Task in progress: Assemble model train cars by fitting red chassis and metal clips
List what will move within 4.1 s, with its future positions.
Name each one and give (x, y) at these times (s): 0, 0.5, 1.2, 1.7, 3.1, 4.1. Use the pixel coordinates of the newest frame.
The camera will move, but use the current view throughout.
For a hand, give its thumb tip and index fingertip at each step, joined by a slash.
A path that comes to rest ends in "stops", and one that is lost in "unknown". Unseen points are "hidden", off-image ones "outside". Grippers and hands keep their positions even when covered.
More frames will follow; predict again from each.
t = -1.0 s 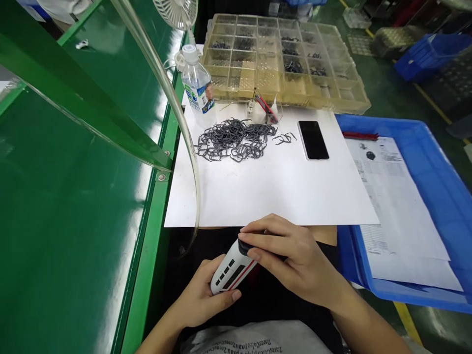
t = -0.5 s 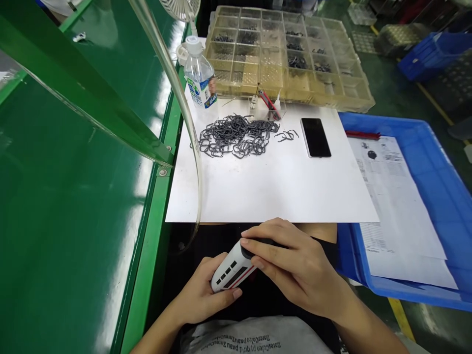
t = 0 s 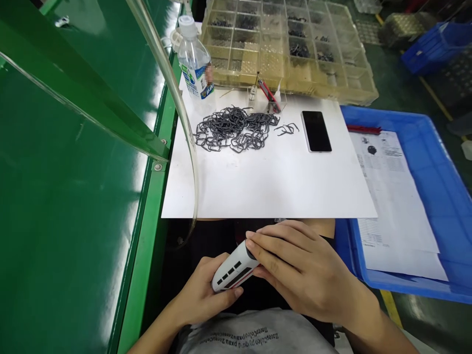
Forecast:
white model train car: (235, 267) (240, 276) (245, 276) (251, 275) hidden outside
left hand: (242, 288)/(236, 283) (242, 293)/(243, 287) (242, 293)/(245, 286) (250, 293)/(247, 292) unknown
right hand: (255, 261)/(244, 242) (269, 278)/(253, 265) (278, 278)/(259, 262) (276, 275)/(265, 254) (282, 303)/(279, 271) (261, 245)/(259, 250)

